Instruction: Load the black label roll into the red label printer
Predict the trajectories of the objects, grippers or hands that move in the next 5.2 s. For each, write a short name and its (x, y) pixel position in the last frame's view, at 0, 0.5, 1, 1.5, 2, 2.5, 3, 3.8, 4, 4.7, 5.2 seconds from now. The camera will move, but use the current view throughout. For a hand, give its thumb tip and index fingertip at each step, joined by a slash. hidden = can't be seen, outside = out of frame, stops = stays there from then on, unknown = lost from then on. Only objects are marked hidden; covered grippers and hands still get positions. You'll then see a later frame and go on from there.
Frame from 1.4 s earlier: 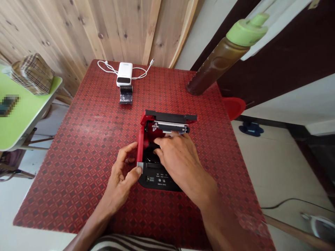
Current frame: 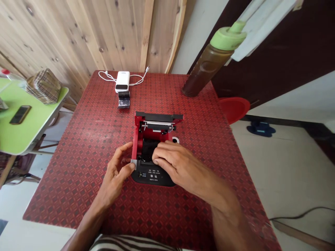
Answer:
black label roll with thick white core: (150, 149) (150, 148) (153, 147) (154, 150) hidden hidden hidden (153, 155) (153, 155) (146, 147) (149, 147)
left hand: (134, 160)/(135, 144) (146, 161)/(145, 149) (145, 158)/(148, 157) (137, 108)/(138, 119) (142, 150)/(137, 134) (141, 150)/(139, 136) (134, 159)/(133, 144) (135, 158)/(136, 143) (135, 159)/(135, 143) stops
right hand: (154, 155)/(157, 169) (157, 154)/(155, 165) (158, 158)/(156, 166) (168, 164)/(157, 164) (165, 167)/(159, 167) (161, 167)/(157, 161) (163, 185)/(173, 165) (158, 181)/(168, 163) (159, 183)/(168, 164) (150, 143)/(147, 146) (156, 148)/(151, 150)

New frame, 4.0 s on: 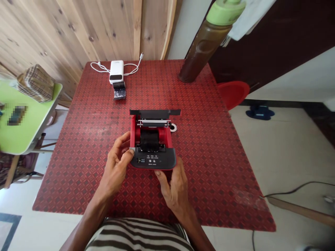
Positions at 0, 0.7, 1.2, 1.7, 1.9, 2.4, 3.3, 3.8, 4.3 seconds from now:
black label roll with thick white core: (149, 139) (145, 136) (146, 135) (184, 158) (179, 160) stops
black label roll with thin white core: (173, 128) (173, 128) (173, 128) (173, 128) (173, 128) (173, 128) (207, 163) (148, 133) (146, 134)
right hand: (159, 169)/(167, 151) (148, 132)/(145, 136) (154, 136)/(149, 138) (180, 162)/(180, 154) (176, 164)/(173, 156) (188, 161)/(185, 148) (195, 166)/(186, 146) (155, 136)/(146, 138) (155, 134)/(145, 134)

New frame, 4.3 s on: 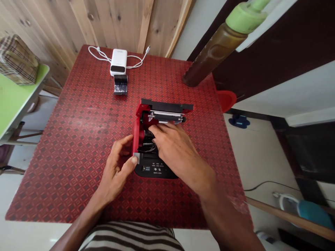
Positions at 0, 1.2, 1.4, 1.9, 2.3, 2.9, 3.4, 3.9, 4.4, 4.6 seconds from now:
black label roll with thin white core: (149, 137) (154, 141) (155, 142) hidden hidden hidden hidden hidden hidden (154, 139)
left hand: (136, 154)/(134, 137) (131, 149)/(131, 134) (136, 126)/(133, 110) (148, 134)/(139, 120) (145, 143)/(140, 126) (143, 143)/(138, 127) (132, 145)/(132, 127) (135, 153)/(135, 135) stops
right hand: (158, 137)/(147, 137) (161, 157)/(154, 163) (163, 164)/(154, 163) (166, 170)/(158, 164) (167, 166)/(163, 156) (180, 163)/(182, 145) (187, 153)/(186, 140) (175, 177)/(182, 156) (166, 175)/(178, 156) (166, 175)/(177, 157)

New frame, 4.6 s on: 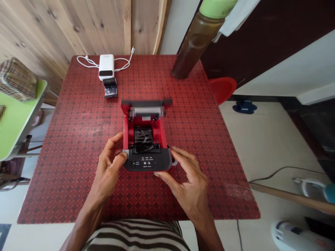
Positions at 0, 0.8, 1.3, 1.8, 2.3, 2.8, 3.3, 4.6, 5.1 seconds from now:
black label roll with thick white core: (174, 161) (174, 161) (174, 161) (174, 161) (174, 161) (174, 162) (170, 156) (139, 137) (139, 136)
black label roll with thin white core: (143, 135) (141, 134) (139, 135) (192, 119) (172, 127) stops
right hand: (156, 168)/(166, 149) (142, 132)/(137, 132) (145, 136)/(139, 138) (182, 120)/(189, 119) (175, 137)/(176, 127) (168, 164)/(172, 156) (175, 161)/(168, 144) (147, 141)/(143, 149) (147, 139)/(146, 147)

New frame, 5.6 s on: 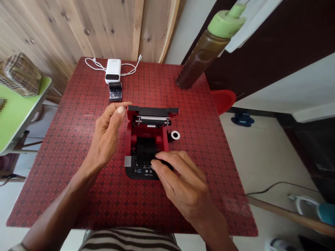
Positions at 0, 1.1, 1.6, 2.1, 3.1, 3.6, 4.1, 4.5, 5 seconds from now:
black label roll with thick white core: (146, 146) hidden hidden (146, 144) (143, 140) (147, 140) (181, 164) (174, 167) (175, 167)
left hand: (121, 107)/(132, 107) (135, 146)/(131, 130) (129, 156)/(127, 140) stops
right hand: (160, 163)/(150, 165) (158, 163)/(158, 151) (154, 177)/(165, 160) (153, 175)/(163, 159) (148, 140)/(143, 138) (149, 140)/(148, 139) (175, 165)/(177, 166) (171, 174)/(171, 163) (168, 140)/(171, 133)

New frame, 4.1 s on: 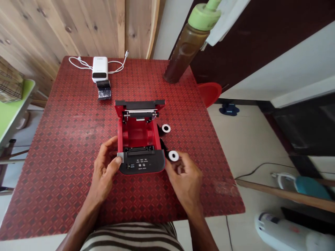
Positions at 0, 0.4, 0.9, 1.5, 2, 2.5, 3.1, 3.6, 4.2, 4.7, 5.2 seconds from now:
black label roll with thin white core: (165, 129) (165, 129) (166, 129) (189, 165) (135, 138) (134, 137) (132, 137) (135, 136) (136, 137) hidden hidden
right hand: (168, 157)/(170, 158) (165, 167)/(165, 157) (160, 134)/(163, 127) (182, 171)/(171, 149) (144, 142)/(138, 140) (142, 135)/(137, 134) (144, 137)/(133, 138) (141, 145)/(142, 156) (151, 148)/(140, 151) (152, 156)/(140, 156) (150, 154)/(146, 142)

